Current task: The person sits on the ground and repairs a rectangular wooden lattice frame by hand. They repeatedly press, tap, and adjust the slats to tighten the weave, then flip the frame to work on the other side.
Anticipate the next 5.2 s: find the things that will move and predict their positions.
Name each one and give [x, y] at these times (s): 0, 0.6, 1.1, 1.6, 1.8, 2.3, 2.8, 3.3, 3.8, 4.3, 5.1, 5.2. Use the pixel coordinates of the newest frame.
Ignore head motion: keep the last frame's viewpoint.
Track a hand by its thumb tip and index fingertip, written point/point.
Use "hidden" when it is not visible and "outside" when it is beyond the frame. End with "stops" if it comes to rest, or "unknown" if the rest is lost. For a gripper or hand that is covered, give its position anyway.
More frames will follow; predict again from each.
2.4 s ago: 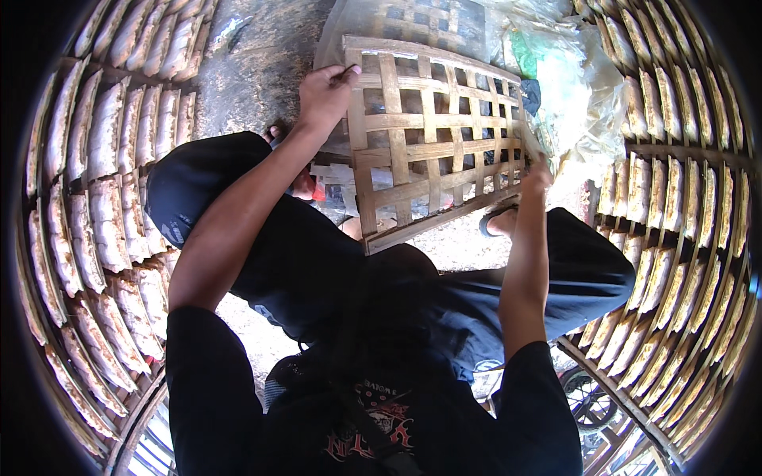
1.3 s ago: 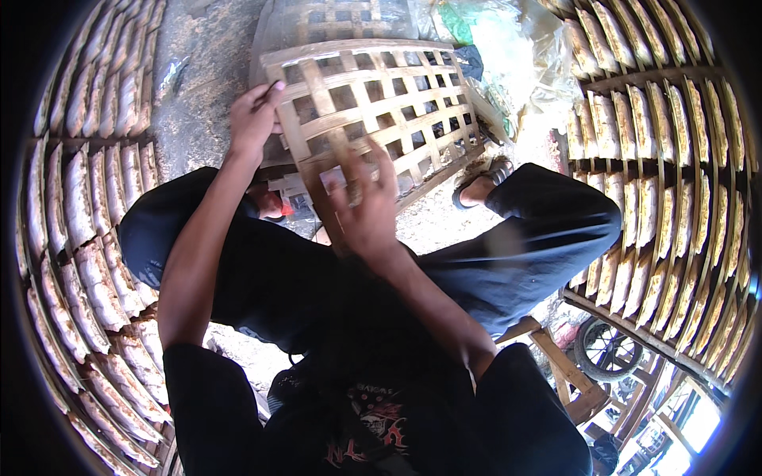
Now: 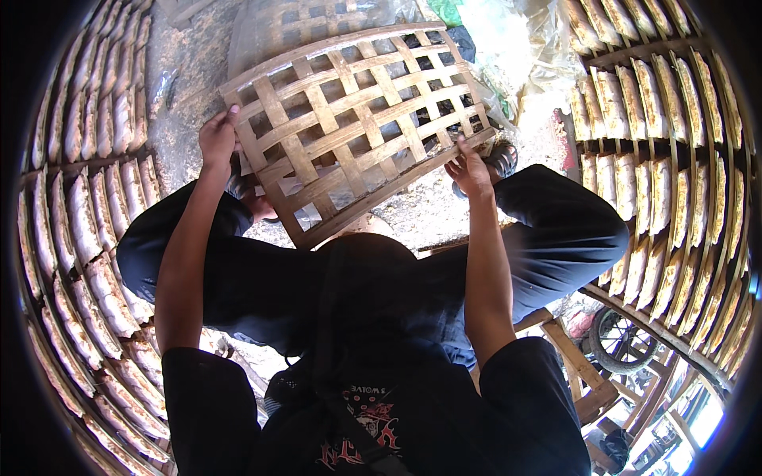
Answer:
right hand: [469, 138]/[458, 142] [474, 139]/[462, 144] [460, 167]/[462, 140] [446, 165]/[443, 137] [446, 165]/[442, 138] [454, 164]/[450, 144] [482, 155]/[487, 150] [401, 186]/[388, 180] [407, 182]/[395, 182] [402, 178]/[396, 179] [400, 193]/[390, 178] [398, 195]/[389, 183]

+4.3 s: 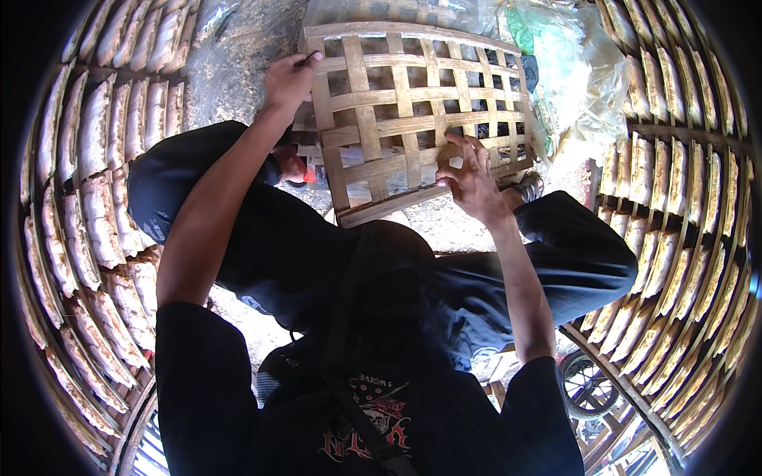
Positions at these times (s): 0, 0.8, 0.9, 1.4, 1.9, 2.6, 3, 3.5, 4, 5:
right hand: [447, 181]/[442, 180] [443, 195]/[439, 179] [441, 197]/[436, 183] [441, 195]/[440, 187] [442, 188]/[438, 185] [486, 185]/[488, 182] [473, 188]/[473, 170] [468, 178]/[464, 173] [477, 166]/[475, 165] [475, 176]/[470, 170]

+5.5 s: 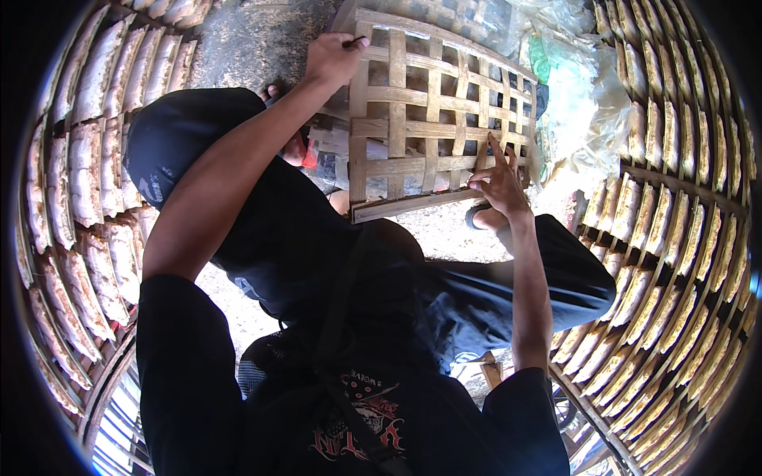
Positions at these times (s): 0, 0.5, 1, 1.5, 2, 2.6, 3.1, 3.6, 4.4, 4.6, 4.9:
left hand: [369, 38]/[359, 44] [370, 37]/[361, 45] [372, 36]/[363, 44] [372, 39]/[362, 44] [374, 42]/[361, 44] [375, 40]/[363, 43] [381, 38]/[373, 45] [400, 48]/[393, 54] [400, 55]/[396, 57] stops
right hand: [475, 185]/[473, 178] [493, 214]/[498, 210] [464, 192]/[463, 188] [463, 186]/[466, 185] [475, 182]/[476, 179] [497, 178]/[502, 180] [484, 120]/[488, 121] [519, 73]/[508, 72] [516, 67]/[518, 62] stops

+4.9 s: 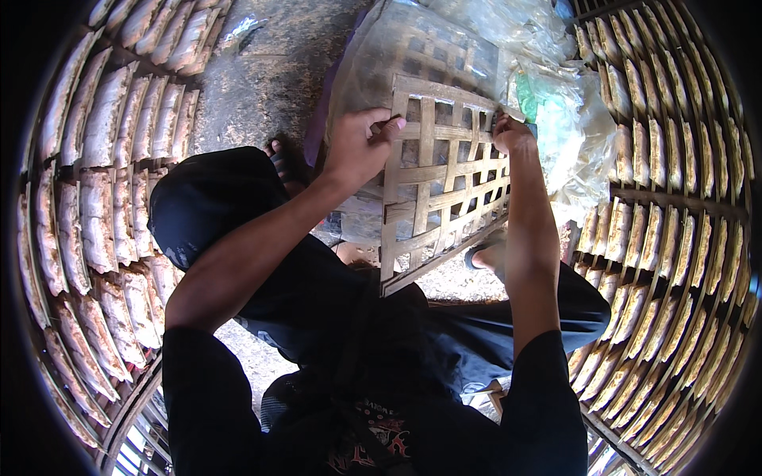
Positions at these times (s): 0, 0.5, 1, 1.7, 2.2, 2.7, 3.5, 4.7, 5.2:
left hand: [402, 124]/[397, 124] [395, 123]/[390, 123] [394, 123]/[389, 124] [414, 126]/[406, 125] [403, 125]/[397, 125] [403, 126]/[397, 132] [395, 122]/[383, 99] [387, 129]/[377, 101] [385, 122]/[376, 97]
right hand: [507, 114]/[504, 109] [529, 125]/[525, 122] [490, 121]/[502, 121] [492, 117]/[497, 118] [513, 133]/[516, 137] [529, 190]/[528, 197] [470, 130]/[463, 126] [428, 134]/[423, 120] [422, 124]/[417, 110]

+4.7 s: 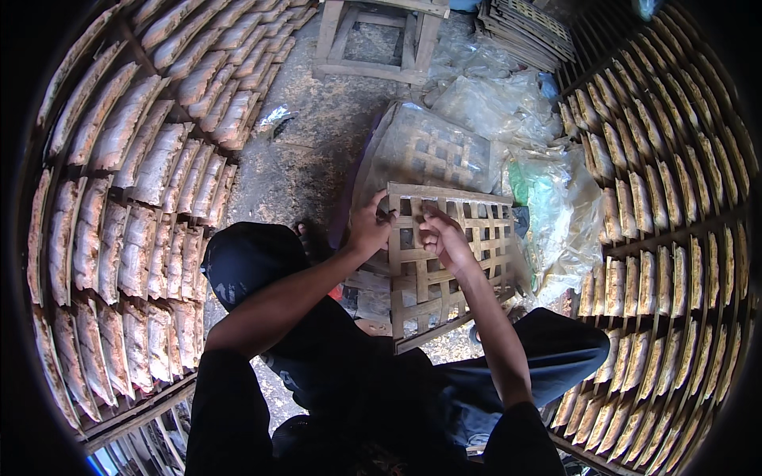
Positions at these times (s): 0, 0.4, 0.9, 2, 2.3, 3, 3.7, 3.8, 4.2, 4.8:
right hand: [429, 217]/[425, 206] [424, 209]/[419, 197] [438, 204]/[432, 197] [468, 203]/[473, 203] [452, 203]/[458, 203] [457, 204]/[464, 196] [478, 202]/[481, 198] [535, 227]/[530, 220] [476, 214]/[480, 206] [478, 207]/[486, 200]

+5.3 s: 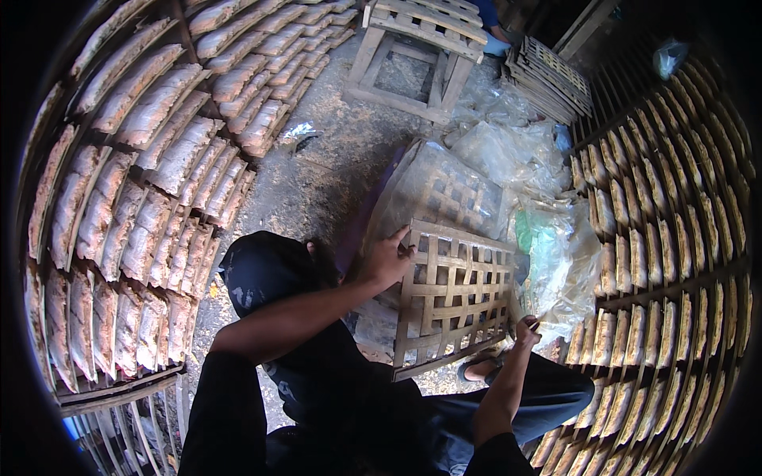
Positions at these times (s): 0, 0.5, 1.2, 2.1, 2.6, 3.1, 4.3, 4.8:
right hand: [542, 330]/[540, 323] [521, 272]/[515, 267] [480, 254]/[484, 243] [479, 251]/[476, 244] [474, 244]/[476, 249] [489, 246]/[492, 258] [466, 250]/[467, 247] [492, 258]/[491, 256]

